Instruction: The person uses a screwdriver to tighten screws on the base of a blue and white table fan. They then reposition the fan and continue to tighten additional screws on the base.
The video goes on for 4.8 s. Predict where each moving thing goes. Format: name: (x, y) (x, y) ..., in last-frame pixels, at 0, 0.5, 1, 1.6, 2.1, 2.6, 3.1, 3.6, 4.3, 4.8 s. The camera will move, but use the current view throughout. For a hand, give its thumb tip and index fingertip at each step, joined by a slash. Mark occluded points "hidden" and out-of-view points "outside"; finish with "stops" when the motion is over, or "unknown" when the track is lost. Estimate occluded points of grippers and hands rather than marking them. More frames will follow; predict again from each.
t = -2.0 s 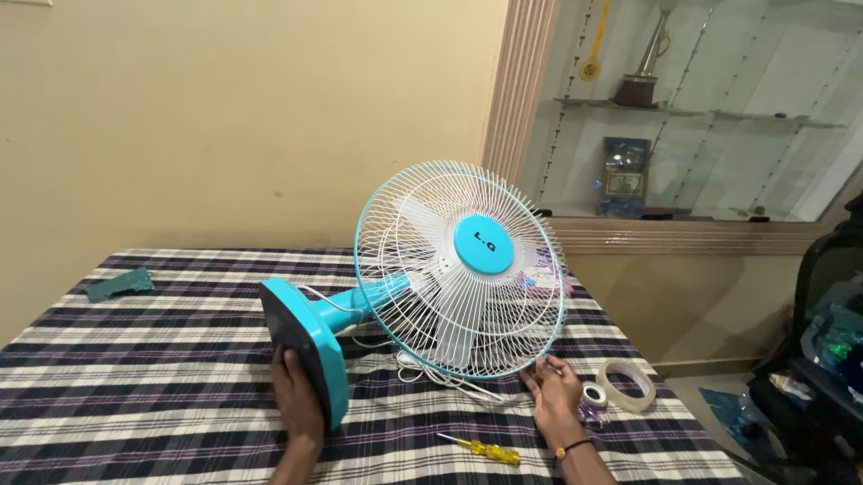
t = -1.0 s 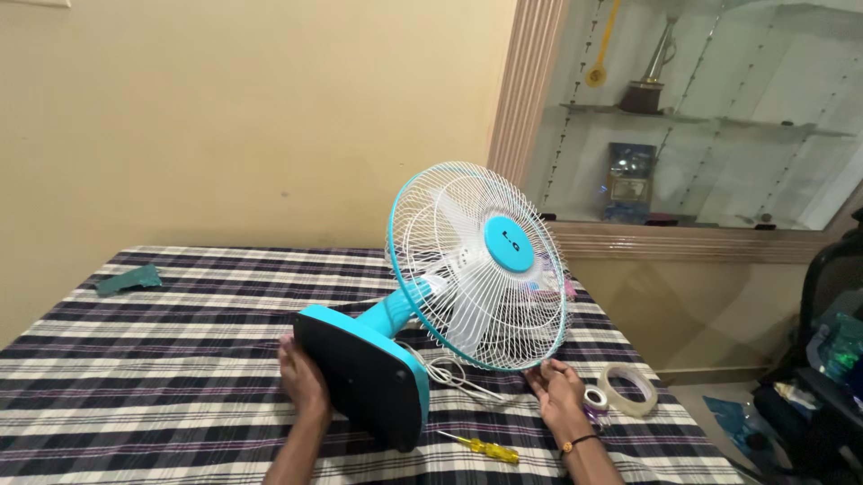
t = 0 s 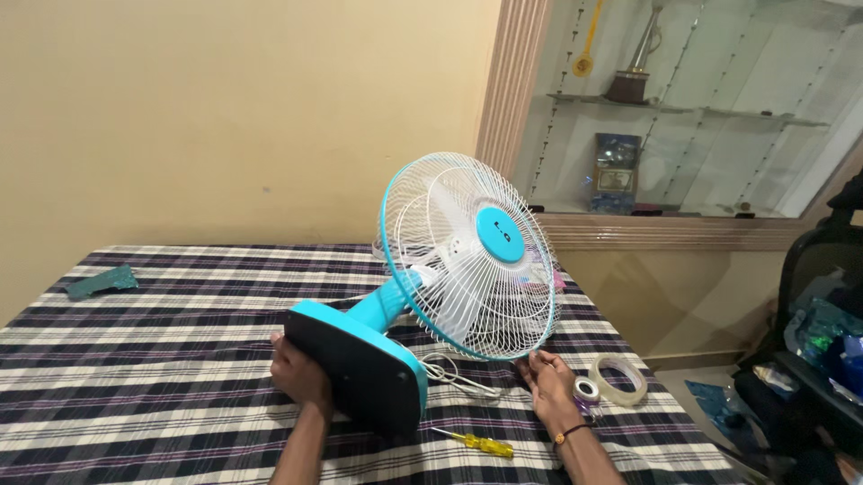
yellow-handled screwdriver: (476, 442) (476, 442) (476, 442) (476, 442) (476, 442) (476, 442) (476, 442) (476, 442) (462, 432) (477, 421)
left hand: (274, 331)/(307, 339) (282, 343)/(314, 359) (285, 354)/(318, 360) (282, 354)/(290, 341) (293, 347)/(284, 336) (295, 346)/(286, 336) (296, 346)/(287, 335) (300, 346)/(287, 334) (411, 404)/(406, 382) (359, 388)/(336, 362)
right hand: (532, 354)/(534, 353) (533, 328)/(534, 325) (537, 341)/(537, 339) (529, 349)/(528, 348) (531, 368)/(525, 359) (519, 364)/(523, 354) (522, 370)/(522, 354) (532, 370)/(537, 357) (469, 424)/(475, 416) (474, 426)/(483, 424)

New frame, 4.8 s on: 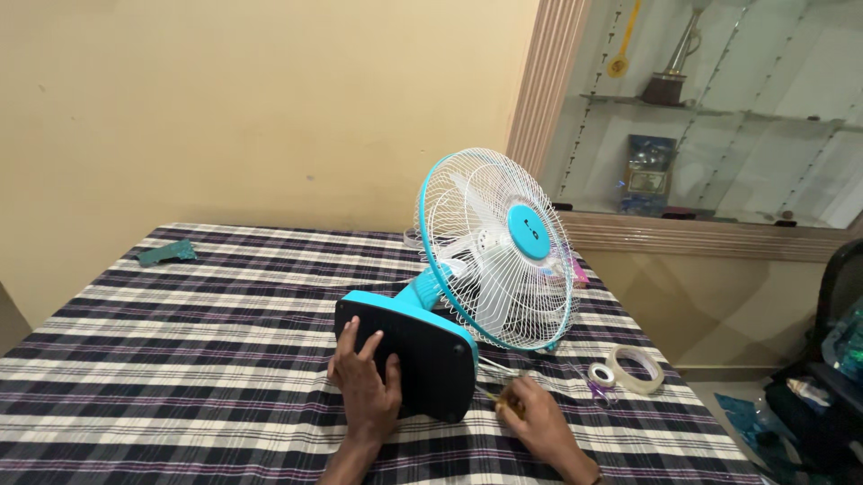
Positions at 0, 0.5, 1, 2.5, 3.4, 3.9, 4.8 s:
yellow-handled screwdriver: (502, 401) (517, 390) (518, 385) (503, 392) (503, 422) (495, 423) (492, 401)
left hand: (396, 359)/(378, 333) (398, 354)/(381, 332) (454, 375)/(449, 359) (504, 409)/(505, 384) (455, 361)/(456, 326) (454, 362)/(454, 326) (446, 362)/(453, 325)
right hand: (499, 406)/(507, 405) (510, 383)/(524, 359) (516, 378)/(552, 333) (512, 380)/(502, 387) (503, 388)/(498, 401) (490, 391)/(490, 399) (489, 409)/(498, 401)

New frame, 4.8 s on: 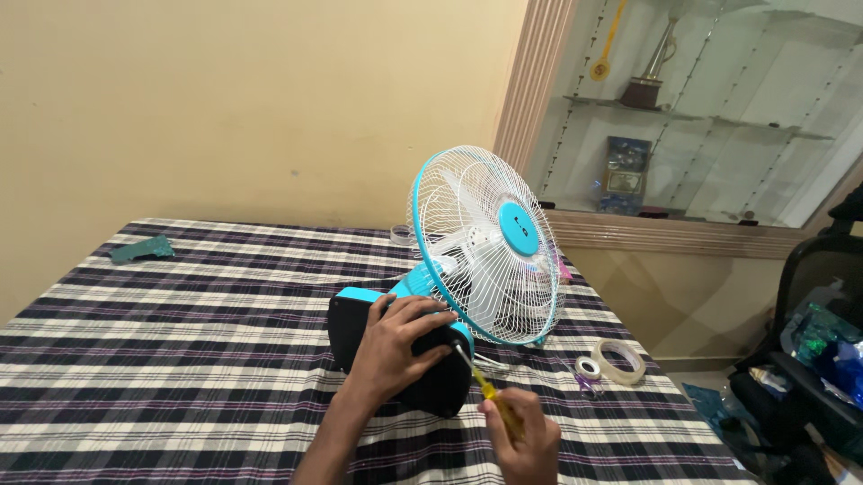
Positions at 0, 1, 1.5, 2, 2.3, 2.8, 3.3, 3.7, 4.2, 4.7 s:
yellow-handled screwdriver: (489, 393) (404, 401) (331, 403) (300, 389) (303, 389) (308, 384) (316, 381) (319, 375) stops
left hand: (448, 356)/(455, 319) (349, 385)/(361, 402) (324, 383)/(342, 393) (302, 389)/(299, 389) (307, 389)/(304, 385) (312, 391)/(308, 383) (313, 387)/(315, 375) (316, 388)/(316, 376) stops
right hand: (489, 401)/(498, 393) (404, 420)/(398, 387) (396, 426)/(392, 404) (461, 373)/(482, 347) (456, 370)/(476, 338) (423, 383)/(441, 355) stops

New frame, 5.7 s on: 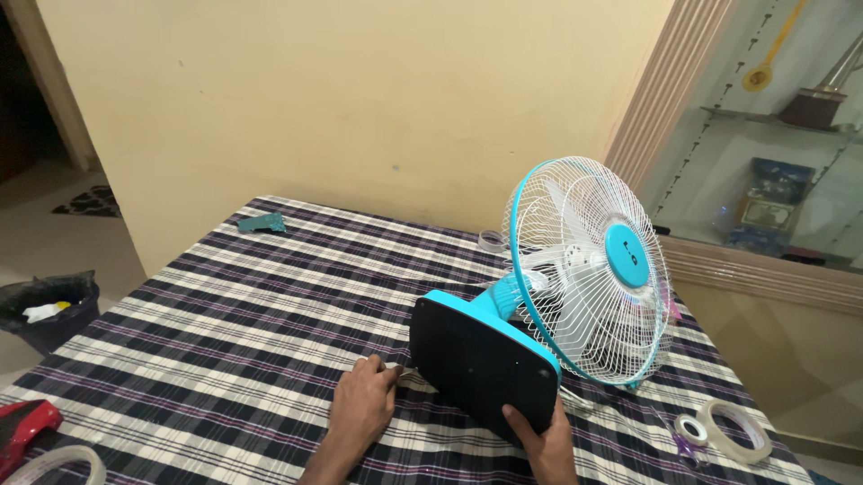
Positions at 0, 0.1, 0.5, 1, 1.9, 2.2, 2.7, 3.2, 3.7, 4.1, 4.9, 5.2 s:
left hand: (395, 381)/(396, 370) (395, 382)/(395, 370) (396, 380)/(383, 375) (397, 373)/(385, 367) (386, 383)/(387, 382) (393, 381)/(378, 381) (391, 377)/(388, 390) (391, 378)/(390, 382) (395, 376)/(390, 388) (403, 382)/(391, 380) (400, 385)/(391, 384) (395, 380)/(384, 384)

